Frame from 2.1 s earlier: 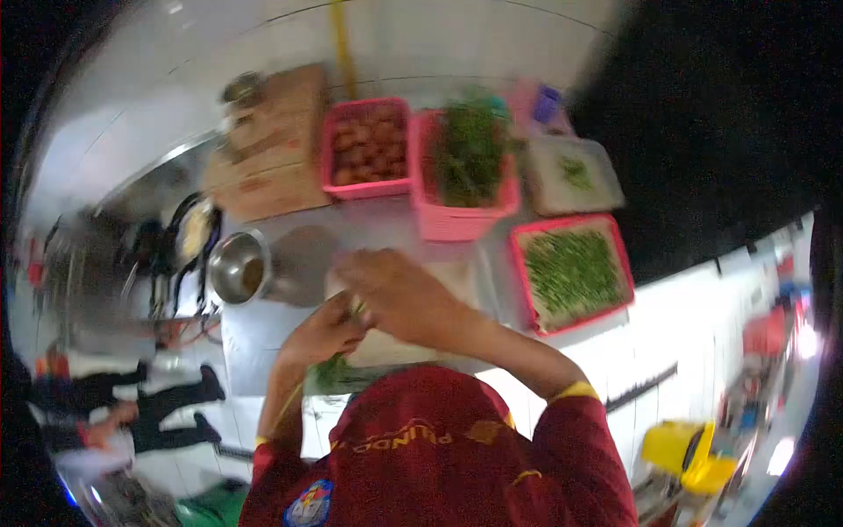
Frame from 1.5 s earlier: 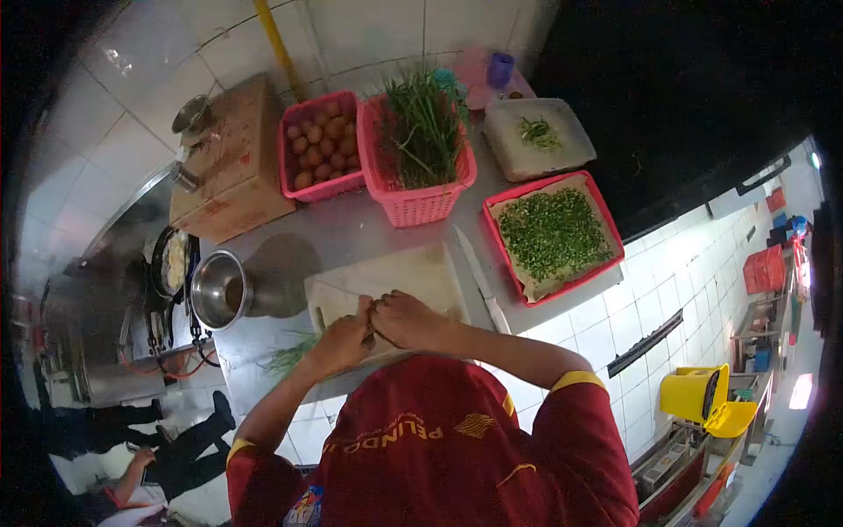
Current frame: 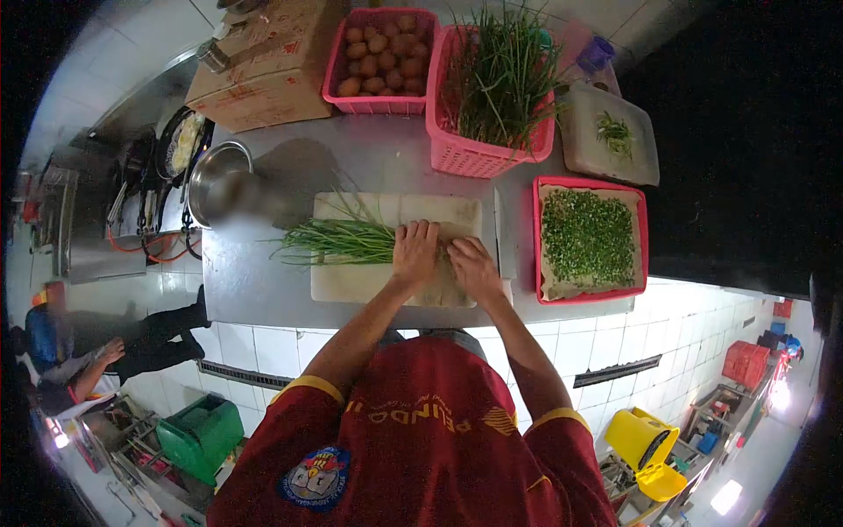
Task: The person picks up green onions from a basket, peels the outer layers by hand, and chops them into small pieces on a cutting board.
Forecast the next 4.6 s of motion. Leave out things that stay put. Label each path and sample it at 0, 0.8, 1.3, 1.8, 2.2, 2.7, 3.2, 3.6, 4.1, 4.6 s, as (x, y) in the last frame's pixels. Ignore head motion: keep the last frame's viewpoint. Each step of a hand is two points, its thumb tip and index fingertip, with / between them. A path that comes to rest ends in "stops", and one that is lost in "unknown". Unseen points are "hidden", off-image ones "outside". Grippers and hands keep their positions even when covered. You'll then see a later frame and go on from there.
white-handled kitchen knife: (502, 250) (503, 251) (464, 257) (449, 255) (450, 253) (452, 248) (451, 237) (452, 258) (455, 254) (494, 247)
right hand: (455, 262)/(451, 246) (499, 294)/(513, 282) (455, 293)/(464, 300) (446, 294)/(457, 300) (446, 294)/(457, 302) (448, 292)/(456, 302) (447, 274)/(455, 282) (444, 307)/(455, 304) (446, 290)/(458, 291) (495, 283)/(513, 278)

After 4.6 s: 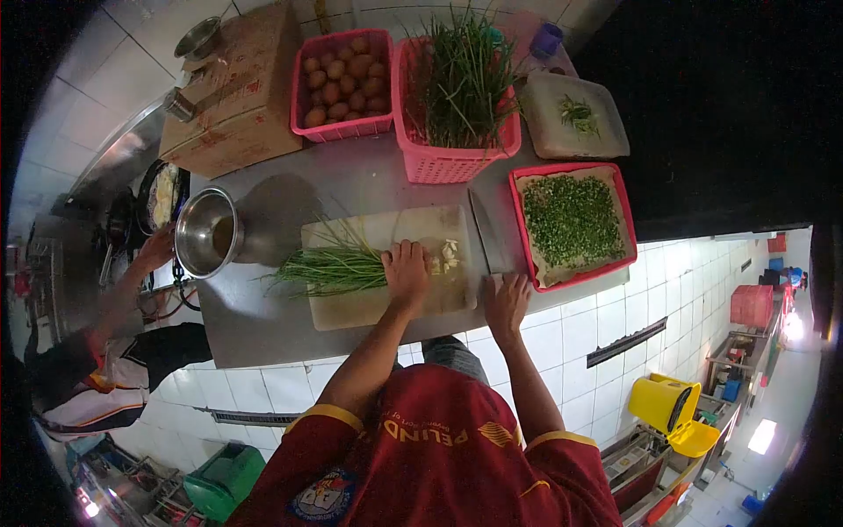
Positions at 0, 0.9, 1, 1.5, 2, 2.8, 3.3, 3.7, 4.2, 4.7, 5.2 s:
pinch of onion trimmings: (447, 260) (441, 257) (449, 251) (596, 116) (589, 108) (588, 111) (588, 111) (588, 111) hidden hidden hidden
pinch of onion trimmings: hidden hidden hidden (451, 245) (451, 245) (442, 258) (450, 247) (449, 249) (585, 105) hidden hidden
right hand: (490, 281)/(506, 272) (445, 256)/(443, 243) (456, 245)/(452, 237) (596, 112)/(595, 110) (595, 102)/(594, 99) (458, 271)/(445, 257) (452, 255)/(453, 247) (456, 251)/(456, 244) (585, 100)/(585, 97) (553, 153)/(551, 150) (452, 260)/(445, 251)

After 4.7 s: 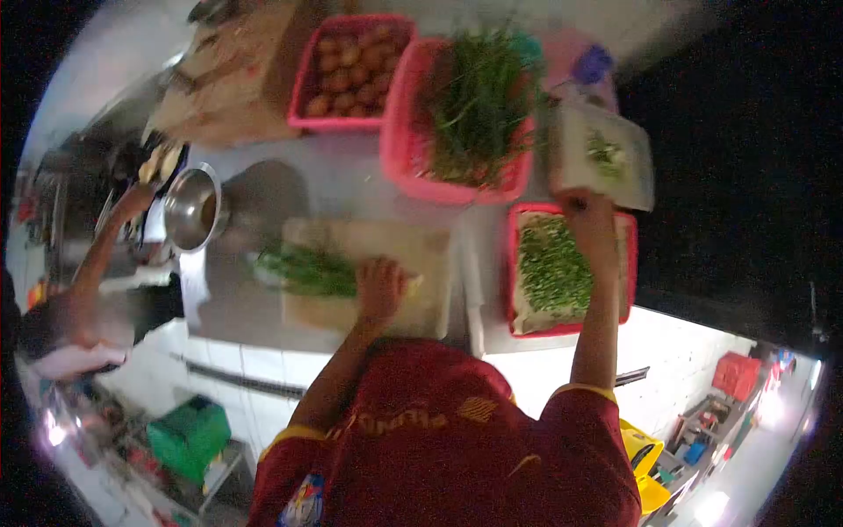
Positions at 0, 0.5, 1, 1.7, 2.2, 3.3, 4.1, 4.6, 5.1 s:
white-handled kitchen knife: (473, 292) (473, 292) (473, 292) (473, 292) (473, 292) (473, 292) (473, 292) (472, 279) (438, 298)
pale onion peel: (415, 283) (427, 276) (625, 159) hidden hidden hidden hidden hidden hidden
right hand: (562, 203)/(561, 198) (429, 286)/(424, 276) (636, 160)/(635, 156) (408, 299)/(403, 279) (412, 299)/(406, 286) (411, 298)/(404, 287) (409, 301)/(401, 286) (467, 319)/(488, 308) (427, 336)/(437, 340)

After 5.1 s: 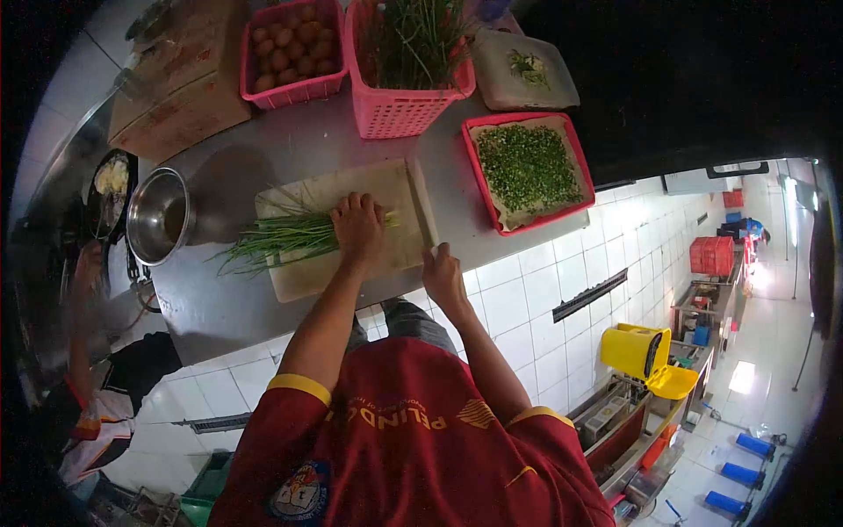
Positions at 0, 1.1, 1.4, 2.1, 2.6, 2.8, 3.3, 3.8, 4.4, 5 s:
white-handled kitchen knife: (425, 215) (407, 232) (406, 237) (400, 211) (402, 228) (391, 200) (397, 221) (396, 235) (394, 233) (393, 229)
right hand: (428, 252)/(438, 255) (417, 266)/(433, 260) (414, 273)/(428, 279) (407, 245)/(421, 248) (407, 272)/(418, 272) (400, 239)/(410, 238) (398, 262)/(410, 266) (404, 283)/(418, 281) (401, 278)/(412, 276) (394, 274)/(408, 268)

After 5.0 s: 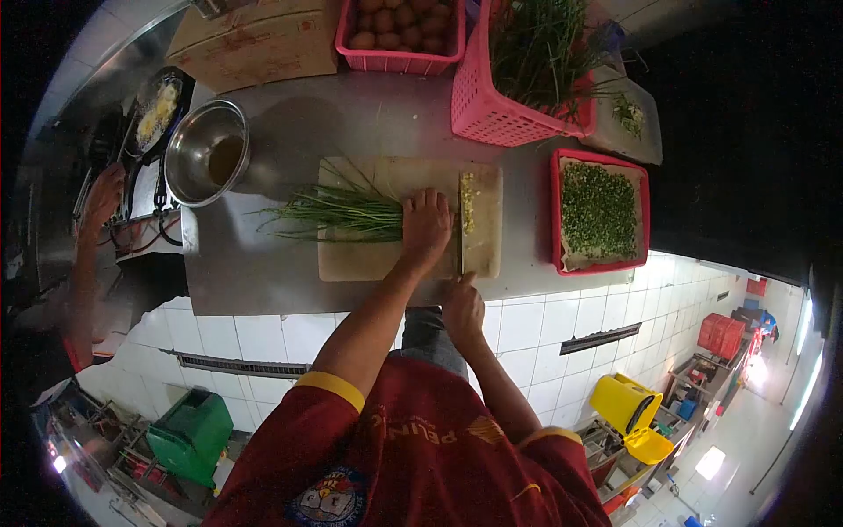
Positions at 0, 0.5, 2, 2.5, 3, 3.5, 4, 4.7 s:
white-handled kitchen knife: (461, 237) (459, 251) (456, 209) (456, 240) (455, 237) (462, 240) (453, 234) (450, 242)
left hand: (447, 211)/(438, 196) (445, 212)/(438, 200) (445, 208)/(439, 204) (439, 208)/(439, 193) (434, 203)/(431, 198) stops
right hand: (449, 284)/(464, 281) (455, 294)/(465, 300) (456, 250)/(465, 254) (454, 281)/(464, 287) (452, 283)/(463, 287) (464, 282)/(478, 284) (445, 285)/(458, 282) (448, 294)/(463, 288)

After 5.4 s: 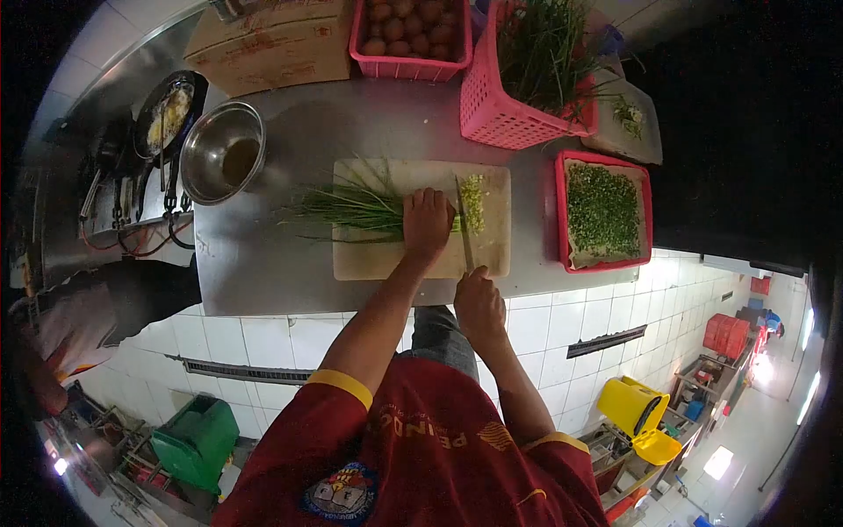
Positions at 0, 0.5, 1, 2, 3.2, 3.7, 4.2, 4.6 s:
white-handled kitchen knife: (465, 233) (461, 225) (465, 234) (460, 206) (500, 222) stops
right hand: (468, 279)/(477, 282) (458, 268)/(469, 269) (464, 284)/(475, 284) (459, 254)/(471, 243) (500, 257)/(515, 257) (455, 234)/(452, 224) stops

